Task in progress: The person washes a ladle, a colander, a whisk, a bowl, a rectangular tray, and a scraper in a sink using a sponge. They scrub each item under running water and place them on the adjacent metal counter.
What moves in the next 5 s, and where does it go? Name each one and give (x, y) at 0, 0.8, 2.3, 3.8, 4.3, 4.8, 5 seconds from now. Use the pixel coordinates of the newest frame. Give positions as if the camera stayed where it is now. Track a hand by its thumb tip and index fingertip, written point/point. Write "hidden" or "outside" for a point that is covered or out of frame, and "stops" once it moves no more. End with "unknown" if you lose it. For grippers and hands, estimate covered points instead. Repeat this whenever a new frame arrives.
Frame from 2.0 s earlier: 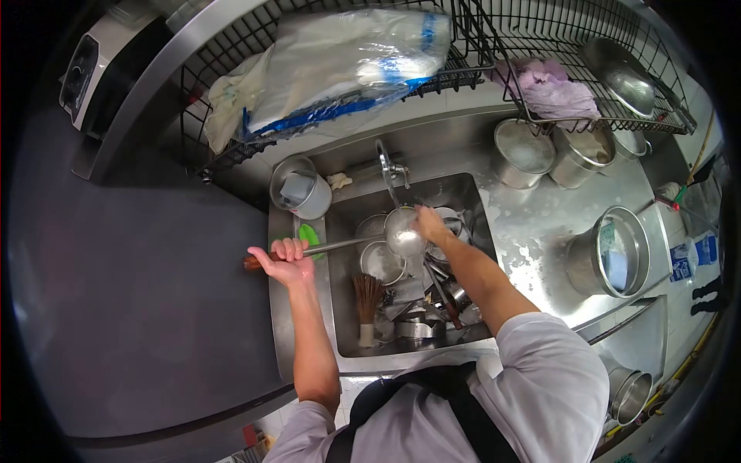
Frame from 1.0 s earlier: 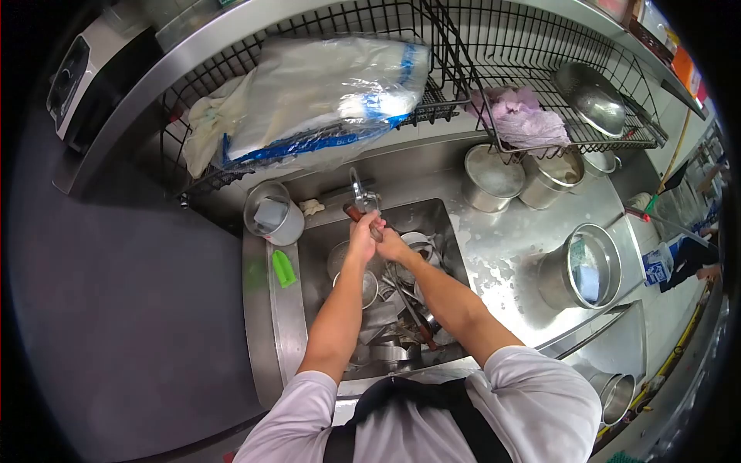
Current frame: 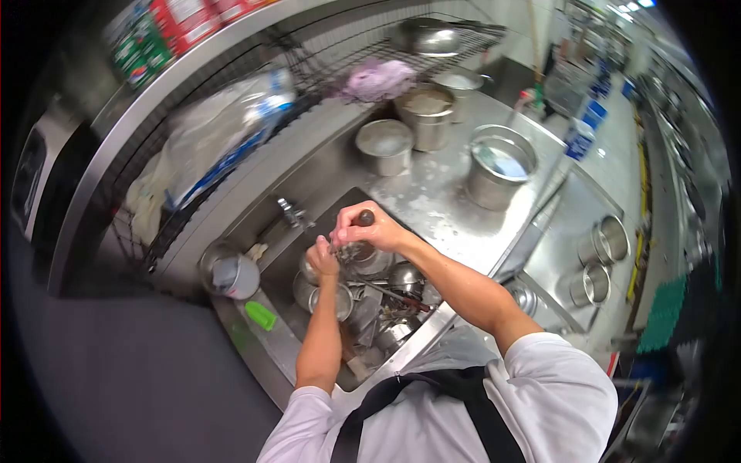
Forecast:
steel ladle with wooden handle: (354, 235) (622, 371) hidden hidden hidden hidden hidden
steel ladle with wooden handle: (384, 291) hidden hidden (321, 228) (330, 255) (347, 275) (345, 283)
blue sponge with green scouring side: (508, 166) (508, 166) (508, 166) (345, 206) (329, 244) (324, 261) (350, 274)
left hand: (319, 236)/(331, 248) (591, 350)/(581, 351) (405, 284)/(405, 287) (317, 208)/(314, 217) (296, 248)/(309, 223) (322, 271)/(332, 255) (324, 285)/(337, 272)
right hand: (341, 236)/(348, 240) (661, 378)/(654, 385) (512, 186)/(508, 185) (343, 226)/(331, 196) (329, 258)/(310, 235) (321, 268)/(311, 258) (350, 280)/(339, 271)

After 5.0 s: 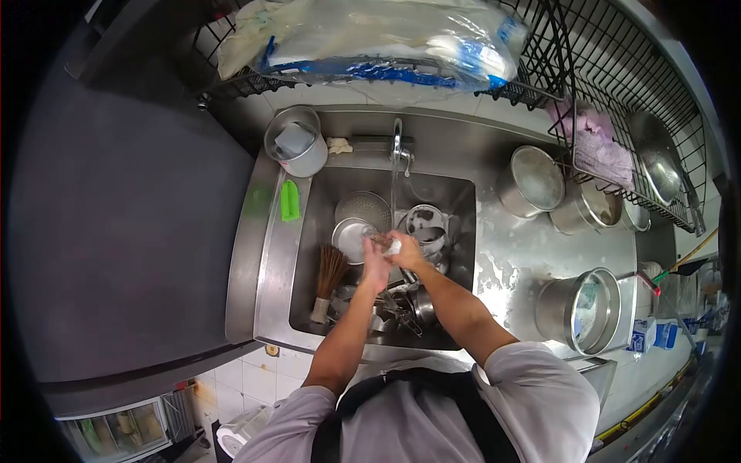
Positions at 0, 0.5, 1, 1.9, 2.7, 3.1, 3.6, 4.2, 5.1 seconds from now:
steel ladle with wooden handle: (381, 250) (357, 229) (340, 243) (324, 254) (325, 273) (347, 254) (389, 214) (395, 217) (346, 195)
blue sponge with green scouring side: (393, 247) (387, 261) (379, 246) (377, 253) (408, 214) (399, 235) (618, 282) (583, 324) (583, 324)
left hand: (362, 239)/(385, 235) (309, 155)/(316, 182) (305, 199)/(316, 231) (260, 208)/(283, 242) (243, 261)/(273, 283) (303, 239)/(322, 264) (400, 193)/(398, 207) (413, 161)/(406, 171) (314, 151)/(317, 169)
right hand: (387, 255)/(387, 238) (375, 268)/(377, 257) (370, 252)/(385, 234) (382, 265)/(374, 254) (413, 213)/(401, 209) (407, 228)/(397, 223) (612, 282)/(615, 274) (475, 204)/(477, 209) (415, 213)/(423, 206)

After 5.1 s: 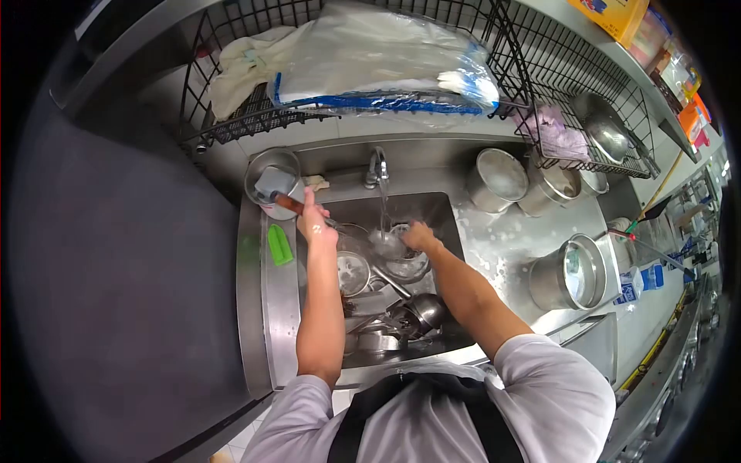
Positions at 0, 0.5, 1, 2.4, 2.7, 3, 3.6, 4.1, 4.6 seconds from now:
steel ladle with wooden handle: (338, 227) (338, 233) (378, 207) (438, 237) (522, 340) (553, 454) hidden hidden hidden
left hand: (307, 188)/(312, 205) (282, 212)/(301, 228) (365, 177)/(375, 183) (482, 256)/(465, 251) (558, 364)/(552, 349) outside unknown
right hand: (401, 232)/(405, 224) (378, 245)/(376, 224) (381, 208)/(379, 203) (421, 266)/(420, 256) (529, 343)/(526, 331) outside/(547, 447) outside (333, 462)/outside outside

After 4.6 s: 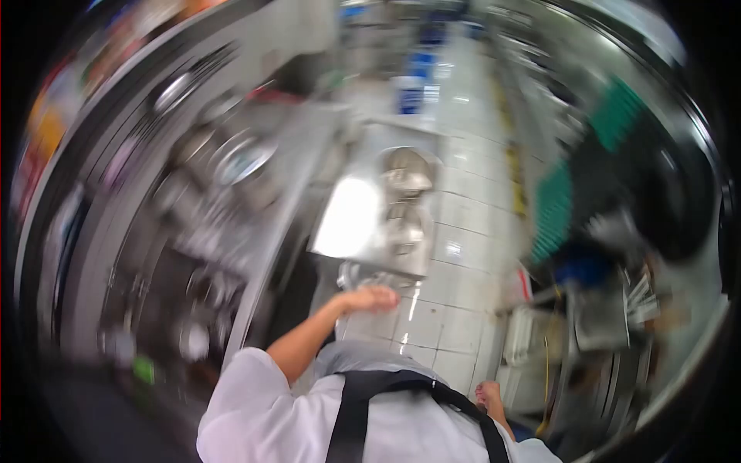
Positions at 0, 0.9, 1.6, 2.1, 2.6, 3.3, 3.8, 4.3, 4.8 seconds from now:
blue sponge with green scouring side: hidden hidden hidden (246, 162) (133, 277) (132, 286) (102, 275) (153, 311) (165, 309)
perforated steel colander with handle: (179, 332) (179, 332) (196, 336) (172, 323) (173, 315) (177, 315) (190, 316) (171, 315) (181, 333)
left hand: (393, 302)/(396, 302) (197, 290)/(200, 292) (236, 309)/(238, 309) (159, 291)/(156, 294) (112, 289)/(117, 295) (112, 290)/(117, 289) (142, 293)/(146, 297) (123, 336)/(134, 336) (123, 347)/(133, 349)
right hand: (477, 383)/(475, 385) (260, 171)/(272, 167) (252, 172)/(257, 161) (240, 163)/(246, 160) (133, 278)/(131, 268) (129, 300)/(128, 295) (100, 287)/(92, 277) (147, 314)/(152, 306) (166, 315)/(158, 318)

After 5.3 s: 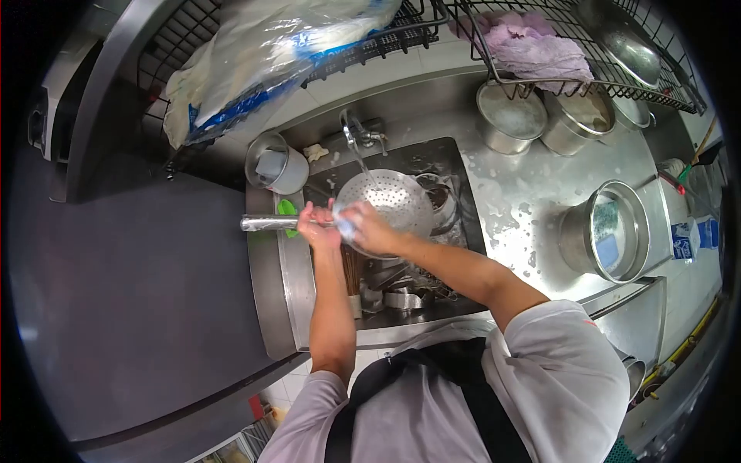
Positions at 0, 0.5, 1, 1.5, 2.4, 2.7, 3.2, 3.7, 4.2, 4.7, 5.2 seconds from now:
blue sponge with green scouring side: (346, 223) (350, 226) (367, 214) (367, 204) (376, 198) (357, 204) (358, 200) (368, 207) (371, 205) (406, 169) (381, 204)
perforated steel colander with handle: (382, 213) (375, 208) (376, 214) (391, 217) (381, 221) (372, 224) (363, 213) (374, 225) (379, 222) (375, 207) (374, 202)
left hand: (307, 203)/(311, 219) (301, 197)/(304, 211) (313, 199)/(312, 208) (342, 190)/(340, 200) (291, 205)/(317, 221) (279, 198)/(303, 215) (268, 188)/(293, 206) (284, 189)/(305, 210) (292, 184)/(310, 207) (263, 202)/(289, 219) (320, 206)/(326, 222)
right hand: (358, 228)/(347, 217) (369, 238)/(356, 226) (372, 227)/(363, 214) (380, 216)/(367, 200) (366, 214)/(368, 193) (360, 224)/(351, 212) (358, 221)/(343, 205) (368, 225)/(357, 215) (375, 224)/(363, 216) (404, 171)/(398, 165) (383, 192)/(372, 195)

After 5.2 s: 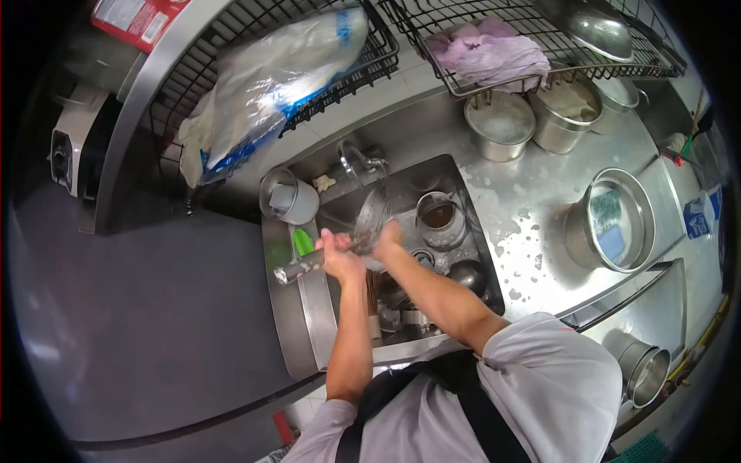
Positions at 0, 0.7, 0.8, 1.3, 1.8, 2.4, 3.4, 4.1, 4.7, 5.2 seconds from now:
blue sponge with green scouring side: (388, 226) (545, 189) (601, 190) (613, 228) stops
perforated steel colander with handle: (373, 223) (391, 220) (391, 221) (373, 222) (375, 226) (402, 261) (374, 268) (358, 214) (380, 229) (559, 327)
left hand: (324, 231)/(330, 245) (322, 228)/(336, 234) (323, 247)/(337, 248) (321, 275)/(335, 270) (296, 243)/(312, 250) (397, 207)/(400, 213) (382, 200)/(377, 201) (388, 229)/(372, 208) (383, 220)/(397, 213) (494, 323)/(527, 305)
right hand: (388, 214)/(379, 218) (546, 189)/(545, 168) (597, 191)/(603, 172) (383, 240)/(380, 216) (397, 183)/(394, 192) (342, 194)/(347, 187) (346, 191)/(354, 186) (451, 243)/(452, 237) (453, 280)/(456, 261) (523, 422)/(531, 422)

